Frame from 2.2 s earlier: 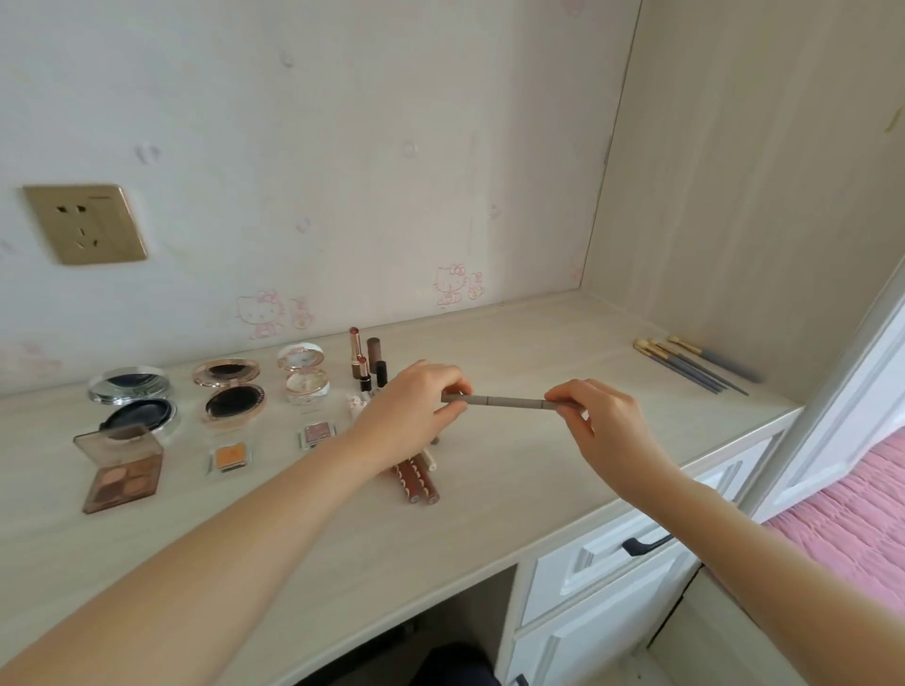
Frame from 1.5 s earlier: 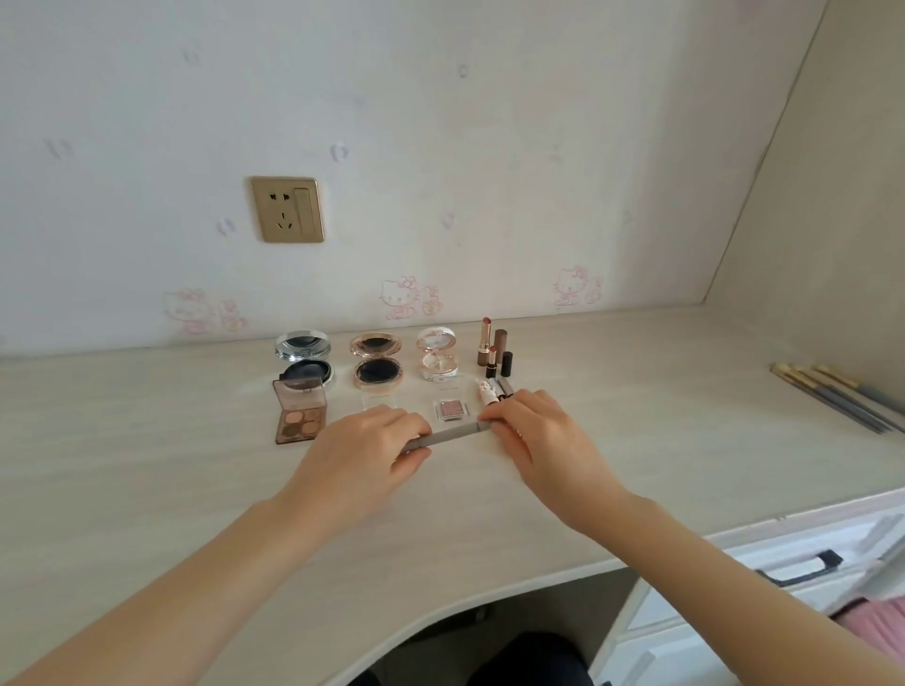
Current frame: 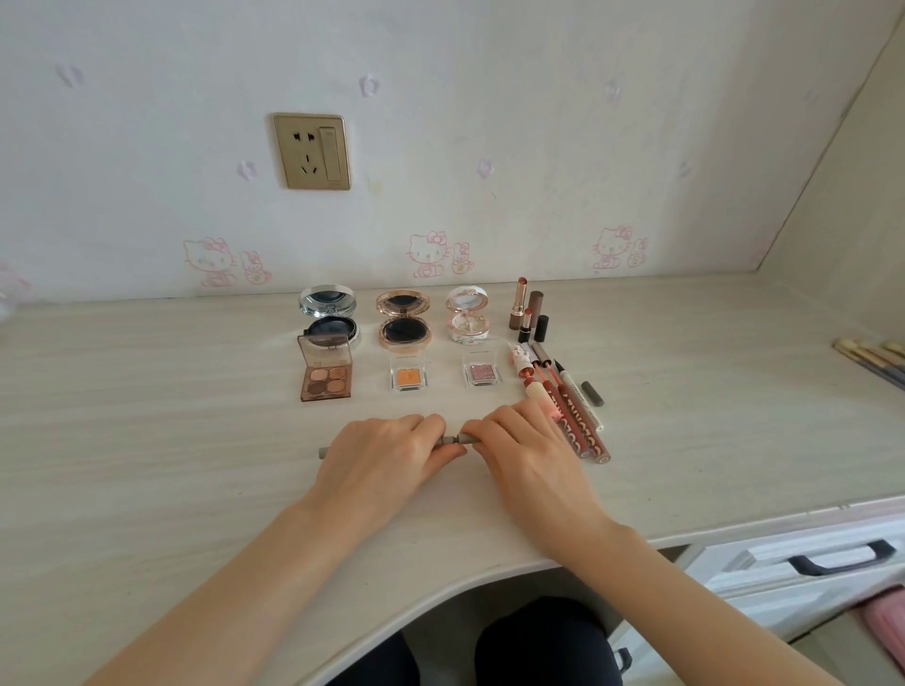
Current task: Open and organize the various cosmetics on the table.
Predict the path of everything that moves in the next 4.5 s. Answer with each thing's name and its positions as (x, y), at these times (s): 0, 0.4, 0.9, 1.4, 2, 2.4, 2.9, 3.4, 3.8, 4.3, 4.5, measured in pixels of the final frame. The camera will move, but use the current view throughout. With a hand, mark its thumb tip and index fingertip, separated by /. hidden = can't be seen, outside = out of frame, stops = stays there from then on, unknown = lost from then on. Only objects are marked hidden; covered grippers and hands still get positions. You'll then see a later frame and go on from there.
gray eyebrow pencil: (399, 446) (398, 430) (462, 391) (572, 412) (627, 426) (618, 432) (605, 410) (598, 403) (594, 404) (587, 392) (587, 392)
small gray pencil cap: (470, 438) (497, 421) (523, 391) (628, 377) (658, 386) (658, 393) (659, 399) (621, 394) (607, 391) stops
left hand: (463, 449)/(422, 452) (420, 422)/(421, 432) (467, 401)/(475, 387) (597, 379)/(593, 345) (653, 370)/(638, 353) (647, 378)/(625, 382) (643, 441)/(638, 404) (650, 435)/(623, 404) (643, 432)/(623, 396) (686, 387)/(685, 375) (735, 386)/(738, 376)
right hand: (483, 443)/(470, 431) (517, 430)/(502, 416) (522, 404)/(523, 388) (624, 382)/(625, 366) (663, 382)/(662, 377) (659, 390)/(657, 384) (677, 405)/(659, 387) (639, 393)/(622, 379) (627, 393)/(610, 378) (725, 391)/(710, 371) (795, 389)/(779, 372)

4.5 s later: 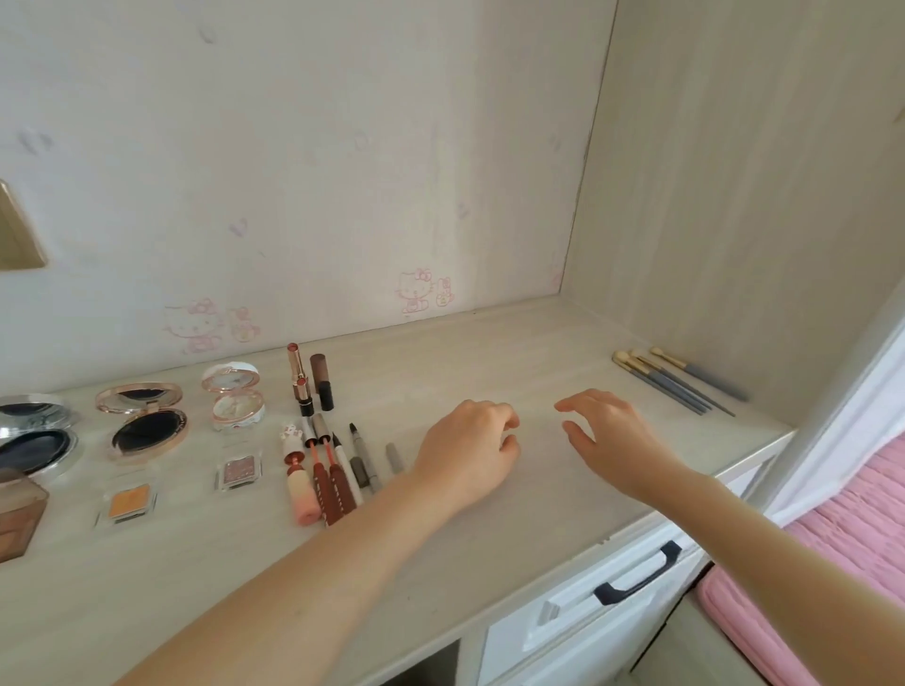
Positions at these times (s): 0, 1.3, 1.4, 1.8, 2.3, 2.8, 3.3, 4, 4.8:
pair of gray-and-gold makeup brushes: (658, 385) (657, 390) (650, 392) (610, 382) (618, 374) (601, 370) (578, 367) (554, 371) (524, 370)
bunch of three gray-and-gold makeup brushes: (690, 378) (685, 378) (685, 379) (674, 389) (681, 388) (663, 387) (651, 390) (627, 376) (622, 364)
left hand: (509, 430)/(516, 416) (665, 396)/(651, 380) (659, 386)/(642, 387) (610, 378)/(598, 375) (573, 361)/(576, 349) (600, 376)/(586, 371) (572, 366)/(559, 371) (562, 365)/(560, 371) (535, 361)/(538, 360)
right hand: (567, 419)/(556, 402) (710, 381)/(691, 376) (706, 384)/(688, 372) (680, 388)/(677, 367) (686, 389)/(686, 380) (643, 380)/(667, 389) (657, 390)/(663, 390) (623, 377)/(632, 379) (609, 362)/(596, 373)

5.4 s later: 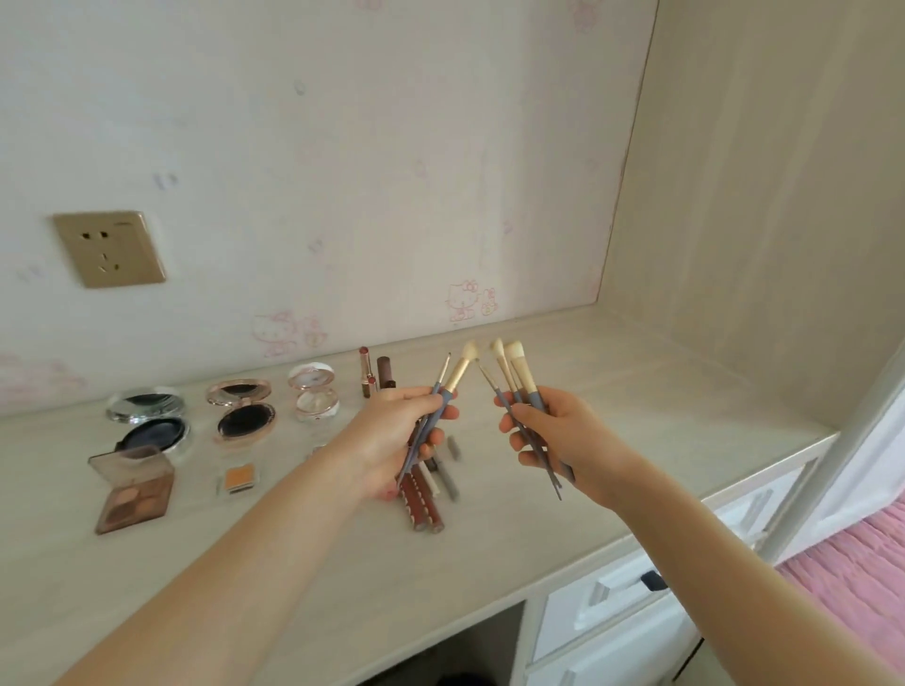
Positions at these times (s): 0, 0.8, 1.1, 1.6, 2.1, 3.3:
pair of gray-and-gold makeup brushes: (434, 409) (202, 522) (210, 529) (208, 545) (182, 552) (172, 560)
bunch of three gray-and-gold makeup brushes: (533, 410) (330, 532) (328, 541) (323, 557) (232, 594) (191, 578)
left hand: (442, 401)/(458, 400) (197, 522)/(217, 535) (201, 526)/(228, 518) (225, 547)/(230, 504) (194, 550)/(213, 526) (125, 603)/(172, 566)
right hand: (513, 403)/(493, 405) (310, 528)/(290, 515) (303, 544)/(293, 524) (301, 561)/(282, 547) (244, 570)/(251, 572) (249, 558)/(226, 533)

